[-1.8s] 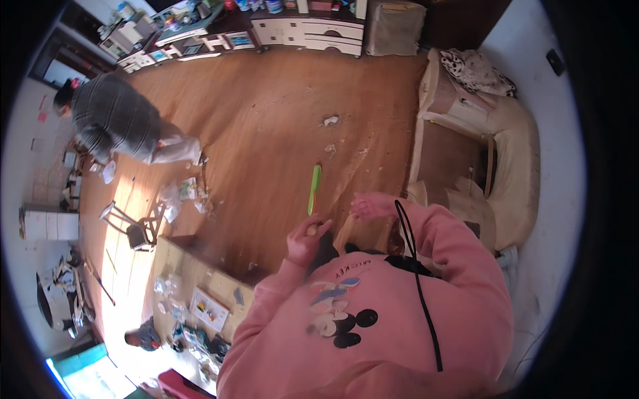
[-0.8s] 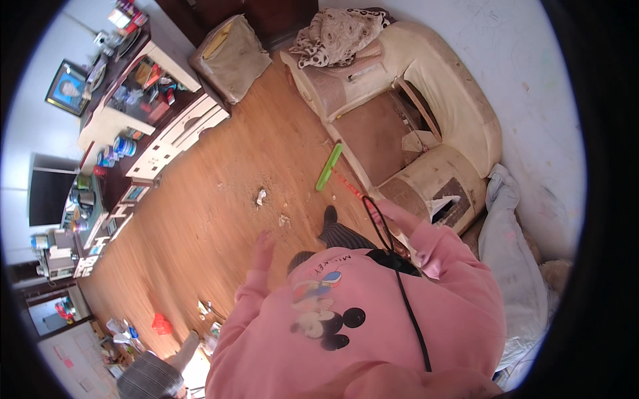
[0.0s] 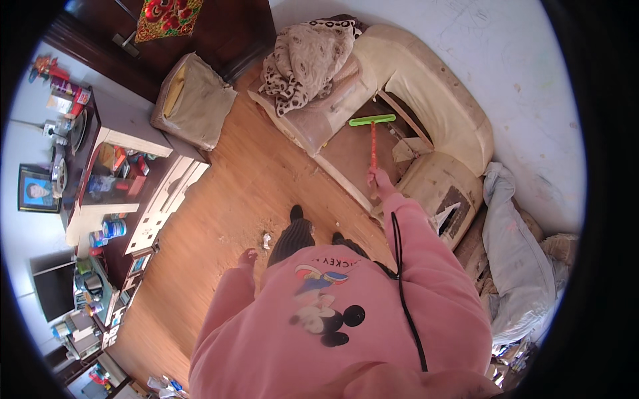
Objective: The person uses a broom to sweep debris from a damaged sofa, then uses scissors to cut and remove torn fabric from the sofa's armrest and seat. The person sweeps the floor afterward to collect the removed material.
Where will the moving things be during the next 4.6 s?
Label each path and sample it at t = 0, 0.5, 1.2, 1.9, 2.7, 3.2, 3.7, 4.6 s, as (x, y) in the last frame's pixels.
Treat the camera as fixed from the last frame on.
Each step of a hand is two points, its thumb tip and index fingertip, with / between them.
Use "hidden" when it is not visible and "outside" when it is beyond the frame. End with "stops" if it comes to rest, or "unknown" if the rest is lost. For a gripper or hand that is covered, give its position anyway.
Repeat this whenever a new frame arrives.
green broom with red handle: (373, 145) (350, 170) (352, 165) (357, 164) (352, 173) (359, 175) (357, 194) (354, 199)
left hand: (256, 253)/(254, 249) (248, 253)/(246, 252) (255, 269)/(253, 266) (258, 271)/(257, 269) (259, 266)/(258, 263) (262, 269)/(260, 267) (262, 268)/(260, 266) (308, 220)/(310, 219)
right hand: (368, 169)/(370, 169) (361, 227)/(360, 215) (362, 211)/(361, 204) (365, 209)/(364, 199) (366, 216)/(364, 203) (377, 228)/(375, 210) (383, 260)/(385, 239) (369, 261)/(373, 248)

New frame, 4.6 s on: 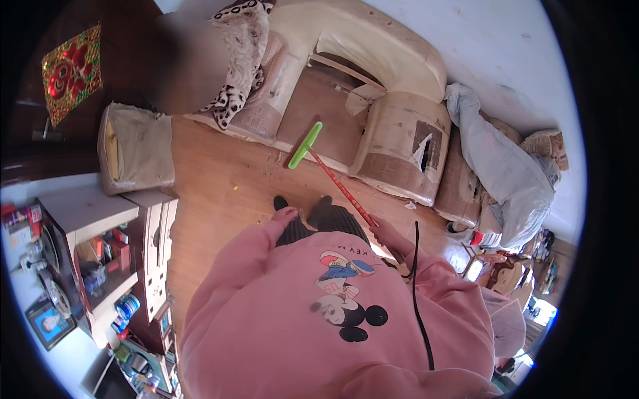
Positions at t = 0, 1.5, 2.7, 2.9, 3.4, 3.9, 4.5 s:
green broom with red handle: (332, 177) (337, 97) (347, 113) (357, 101) (351, 133) (343, 121) (315, 92)
left hand: (296, 212)/(297, 210) (356, 115)/(355, 117) (358, 140)/(358, 142) (363, 125)/(362, 126) (360, 164)/(358, 166) (353, 152)/(353, 156) (312, 78)/(314, 81)
right hand: (371, 229)/(369, 215) (377, 115)/(376, 116) (377, 155)/(372, 149) (375, 135)/(372, 132) (374, 174)/(370, 170) (369, 169)/(367, 160) (408, 144)/(398, 143)

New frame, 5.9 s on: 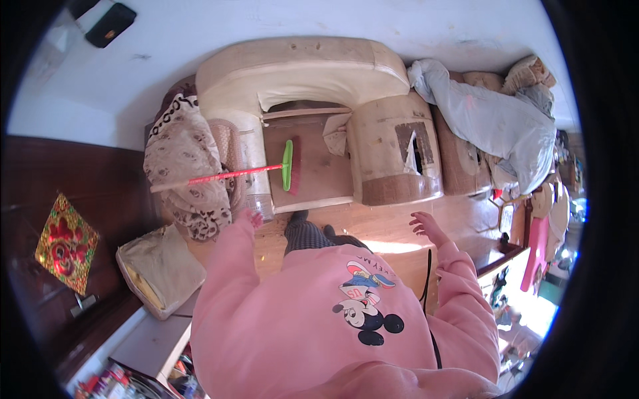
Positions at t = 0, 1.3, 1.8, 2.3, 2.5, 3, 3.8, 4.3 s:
black-handled scissors: hidden hidden outside outside outside (244, 327) (367, 217) (399, 168)
left hand: (250, 209)/(256, 211) outside outside outside outside (244, 332)/(241, 329) (363, 240)/(364, 228) (354, 196)/(350, 192)
right hand: (416, 214)/(412, 215) (299, 252)/(302, 249) (313, 263)/(317, 261) (292, 283)/(298, 282) (284, 300)/(285, 294) (257, 338)/(255, 329) (357, 227)/(354, 224) (398, 173)/(399, 170)

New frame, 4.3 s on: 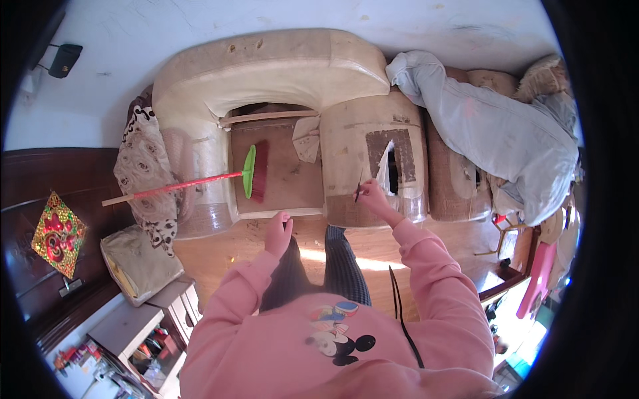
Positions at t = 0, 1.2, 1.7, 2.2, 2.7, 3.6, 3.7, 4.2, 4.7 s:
black-handled scissors: (358, 189) (361, 142) (360, 142) (356, 141) (329, 135) (327, 116) stops
torn beige upholstery piece: (307, 139) (301, 137) (292, 142) (291, 154) (294, 149) (296, 154) stops
left hand: (291, 221)/(288, 216) (320, 135)/(321, 121) (315, 131)/(314, 127) (307, 131)/(309, 128) (311, 131)/(310, 130) (315, 135)/(317, 131) stops
right hand: (356, 195)/(358, 191) (357, 145)/(359, 143) (357, 145)/(358, 143) (351, 144)/(353, 141) (325, 132)/(331, 142) (320, 115)/(331, 118) stops

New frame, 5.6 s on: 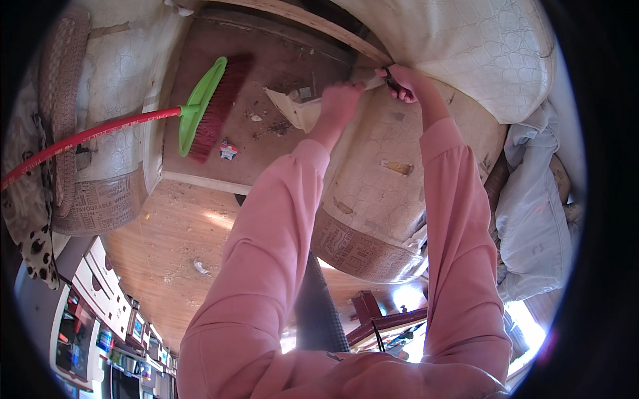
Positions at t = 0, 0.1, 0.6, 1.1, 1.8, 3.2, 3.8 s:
black-handled scissors: (388, 78) (388, 77) (385, 77) (389, 78) (380, 74) (372, 75) (368, 73)
torn beige upholstery piece: (302, 111) (301, 111) (300, 115) (297, 112) (289, 106) (295, 117) (294, 120)
right hand: (376, 72)/(394, 85) (376, 73)/(393, 84) (374, 70)/(387, 84) (375, 68)/(390, 84) (370, 67)/(381, 81) (363, 67)/(375, 82) (359, 66)/(370, 82)

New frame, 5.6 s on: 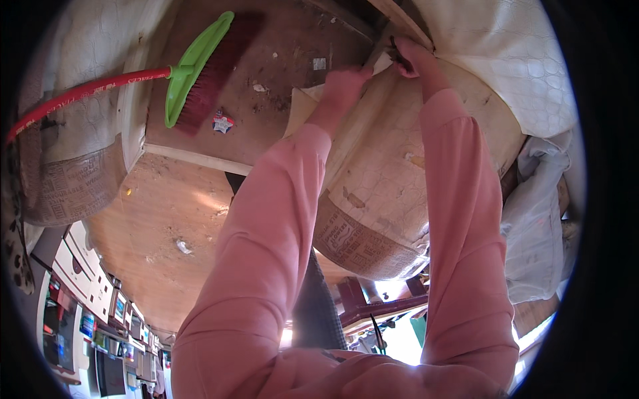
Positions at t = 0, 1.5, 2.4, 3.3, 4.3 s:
black-handled scissors: (394, 53) (391, 52) (374, 145) (357, 346) outside
torn beige upholstery piece: (305, 105) (296, 111) (292, 115) (279, 113) (279, 113)
left hand: (362, 78)/(366, 73) (355, 75)/(356, 73) (277, 107)/(276, 104) (303, 355)/(307, 324) outside
right hand: (388, 39)/(393, 54) (384, 44)/(388, 54) (368, 138)/(366, 145) (354, 354)/(367, 347) unknown

